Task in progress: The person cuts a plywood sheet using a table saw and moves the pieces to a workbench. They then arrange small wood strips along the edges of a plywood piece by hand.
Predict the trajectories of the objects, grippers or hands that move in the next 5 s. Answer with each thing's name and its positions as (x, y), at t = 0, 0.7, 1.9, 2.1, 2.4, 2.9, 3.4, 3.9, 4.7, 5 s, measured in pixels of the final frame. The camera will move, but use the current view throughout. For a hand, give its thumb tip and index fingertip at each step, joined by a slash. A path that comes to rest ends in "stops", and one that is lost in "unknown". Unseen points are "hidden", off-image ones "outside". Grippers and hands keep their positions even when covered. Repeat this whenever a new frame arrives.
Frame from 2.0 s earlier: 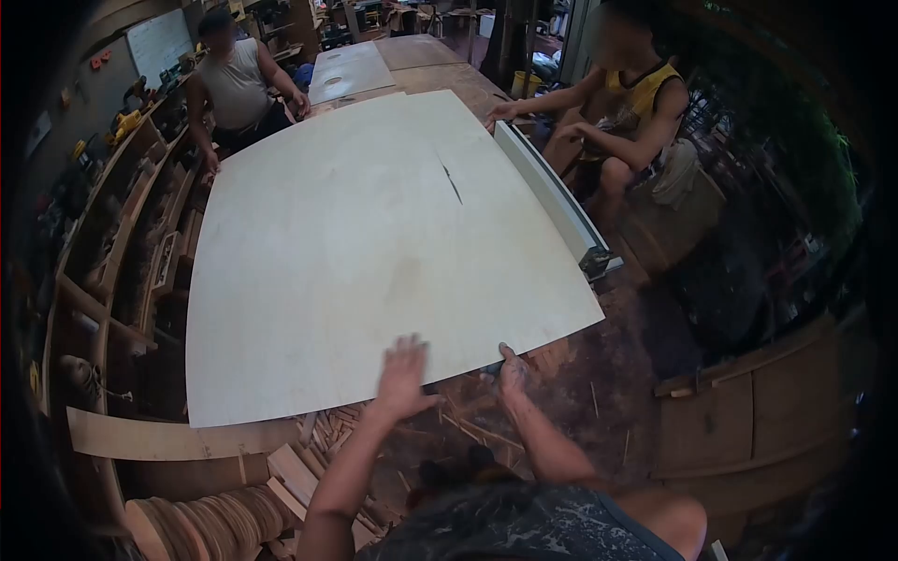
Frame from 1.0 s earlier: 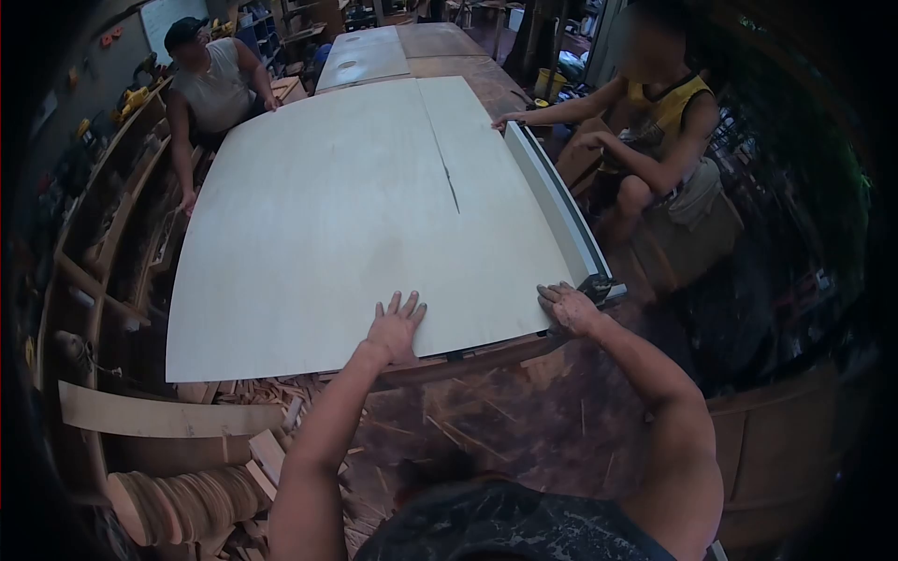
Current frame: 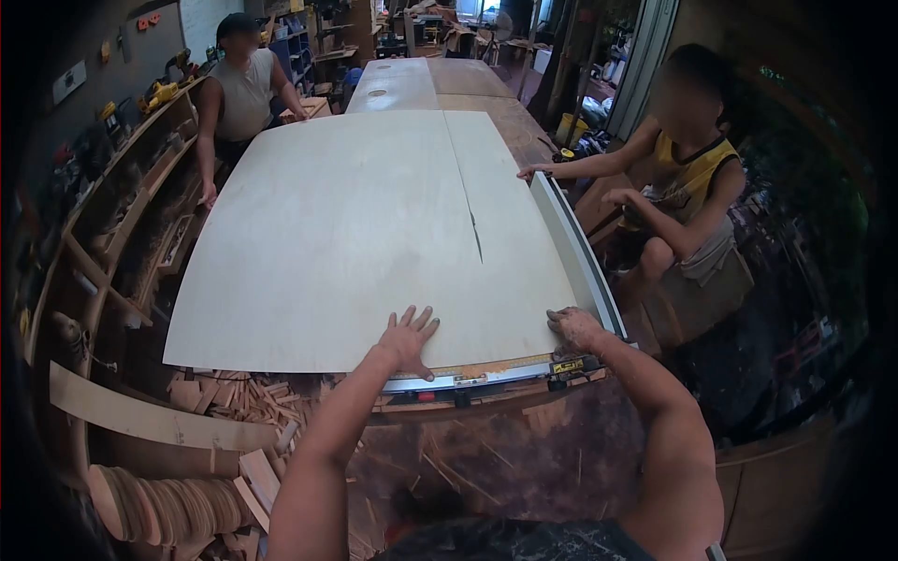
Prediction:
large plywood sheet: (376, 234) (367, 225) (376, 220) (374, 215) (373, 210) (372, 197) (360, 190) (347, 188) (343, 184) (343, 180)
narrow plywood piece: hidden hidden hidden hidden hidden hidden (488, 173) (481, 160) (476, 79) (476, 79)
right hand: (557, 349)/(553, 323) (560, 354)/(552, 322) (551, 325)/(546, 298) (548, 316)/(543, 289) (544, 304)/(540, 279) (538, 282)/(533, 260) (533, 268)/(528, 246) (527, 250)/(521, 229) (562, 253)/(558, 251) (477, 449)/(472, 445)

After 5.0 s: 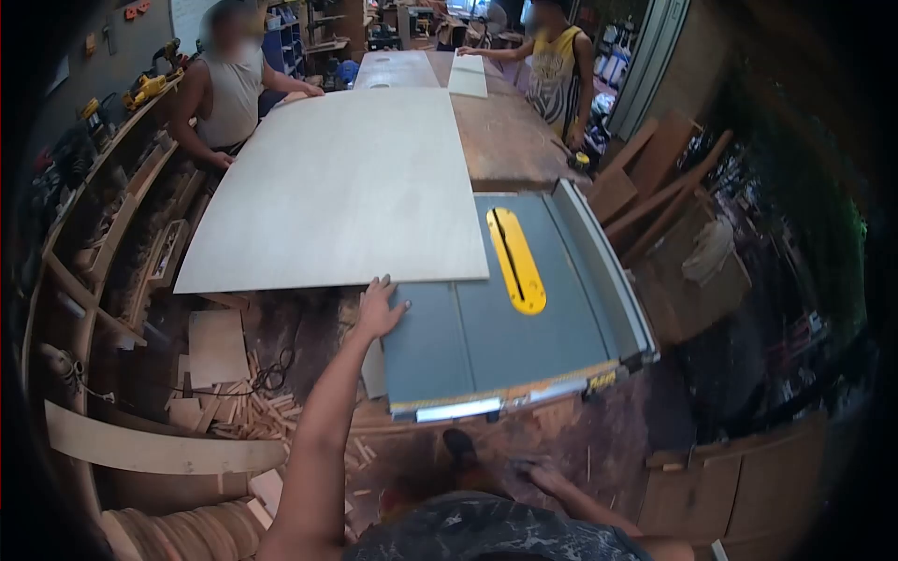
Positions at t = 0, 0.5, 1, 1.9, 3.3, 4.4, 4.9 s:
large plywood sheet: (351, 182) (342, 166) stops
narrow plywood piece: (467, 73) (467, 73) (467, 73) (467, 73) (467, 73) (467, 73) (541, 72)
left hand: (407, 306)/(392, 284) (315, 423)/(302, 408) (349, 448)/(338, 439) (403, 486)/(370, 480) (644, 398)/(632, 406) (624, 165)/(613, 166) (585, 95)/(564, 97)
right hand: (519, 465)/(513, 461) (439, 415)/(435, 410) (479, 482)/(472, 475) (603, 500)/(599, 497) (692, 368)/(687, 364) (657, 244)/(655, 247) (599, 120)/(599, 108)

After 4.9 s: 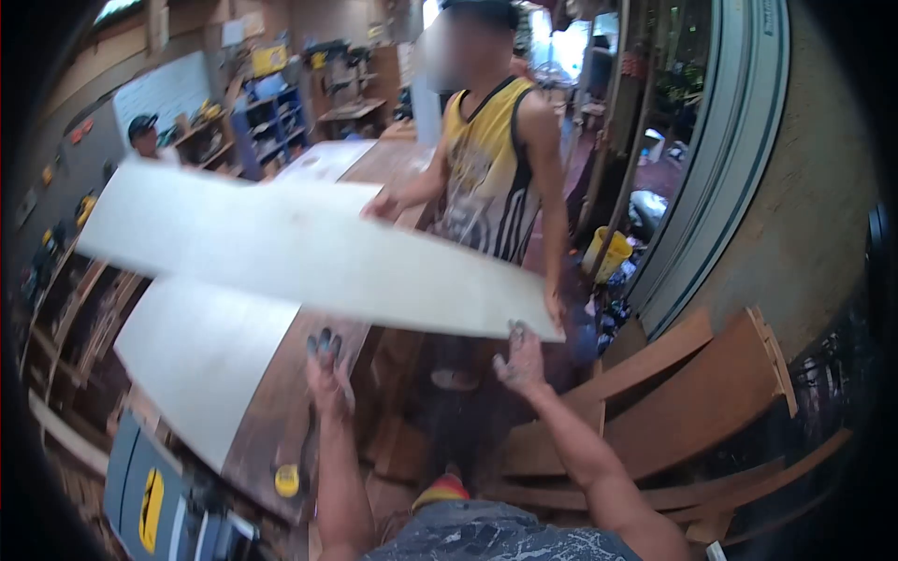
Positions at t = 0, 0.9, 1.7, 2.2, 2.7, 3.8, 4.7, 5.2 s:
narrow plywood piece: (309, 252) (267, 279) (274, 255) (363, 284) (396, 246) (412, 240) (411, 238) (404, 256)
left hand: (323, 351)/(314, 334) (296, 251)/(287, 259) (308, 206)/(296, 218) (366, 233)/(353, 243) (380, 201)/(371, 208) (403, 200)/(388, 198) (404, 201)/(390, 205) (408, 190)/(391, 200)
right hand: (498, 358)/(515, 321) (516, 253)/(524, 241) (527, 332)/(529, 333) (509, 314)/(509, 313) (515, 266)/(519, 267) (431, 154)/(426, 150) (442, 148)/(443, 145) (441, 145)/(445, 143)

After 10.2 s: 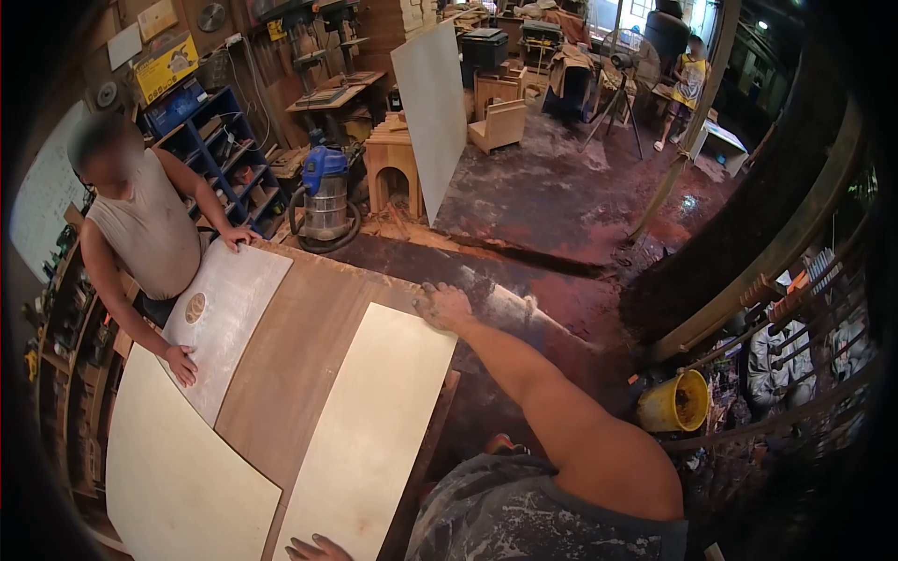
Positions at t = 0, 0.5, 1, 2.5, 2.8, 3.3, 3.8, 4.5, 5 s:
orange-brown wood strip: hidden hidden hidden hidden hidden (400, 227) (321, 338) (257, 395) (288, 443)
pinkish wood strip: hidden hidden hidden hidden hidden (411, 233) (345, 343) (398, 305) (375, 304)
left hand: (314, 534)/(288, 539) (314, 535)/(289, 540) (317, 535)/(290, 539) (316, 541)/(291, 543) (315, 543)/(290, 545) (337, 469)/(306, 466) (341, 344)/(324, 342) (274, 398)/(260, 394) (313, 408)/(297, 399)
right hand: (418, 304)/(427, 285) (418, 306)/(427, 287) (425, 310)/(433, 294) (463, 319)/(469, 298) (515, 267)/(523, 230) (410, 244)/(392, 224) (346, 353)/(330, 344) (364, 302)/(368, 298) (363, 321)/(353, 318)

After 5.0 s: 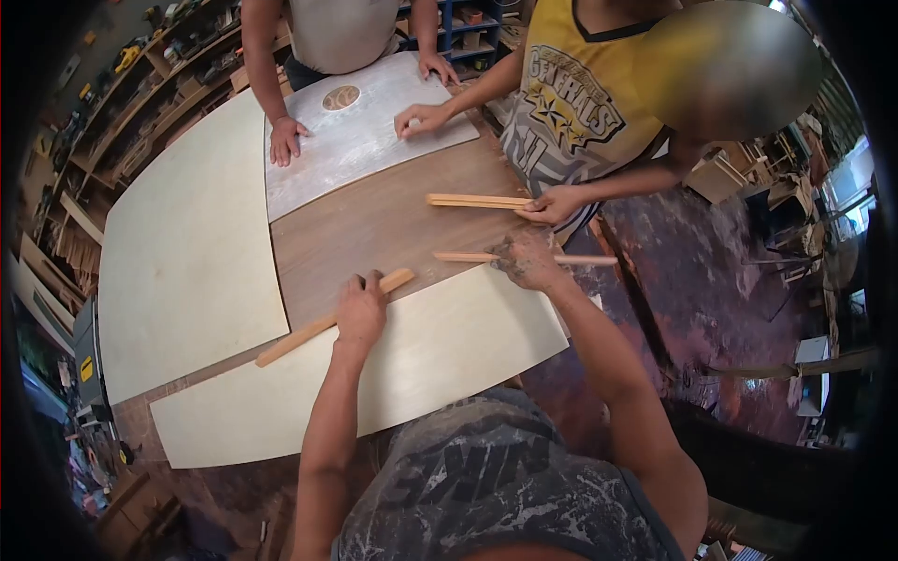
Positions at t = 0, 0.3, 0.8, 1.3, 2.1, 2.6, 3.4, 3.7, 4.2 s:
pinkish wood strip: (526, 258) (488, 253) (470, 262) (462, 269) (459, 271) (458, 267) (438, 274) stops
left hand: (386, 296)/(378, 275) (361, 296)/(350, 274) (388, 320)/(375, 292) (385, 317)/(373, 297) (397, 326)/(388, 295) (436, 284)/(434, 268) (414, 289)/(414, 279) stops
right hand: (502, 263)/(496, 250) (464, 270)/(449, 260) (452, 284)/(440, 277) (457, 278)/(444, 271) (441, 290)/(426, 285) (509, 272)/(519, 257) (523, 260)/(519, 247) (524, 265)/(522, 250) (614, 226)/(629, 197)

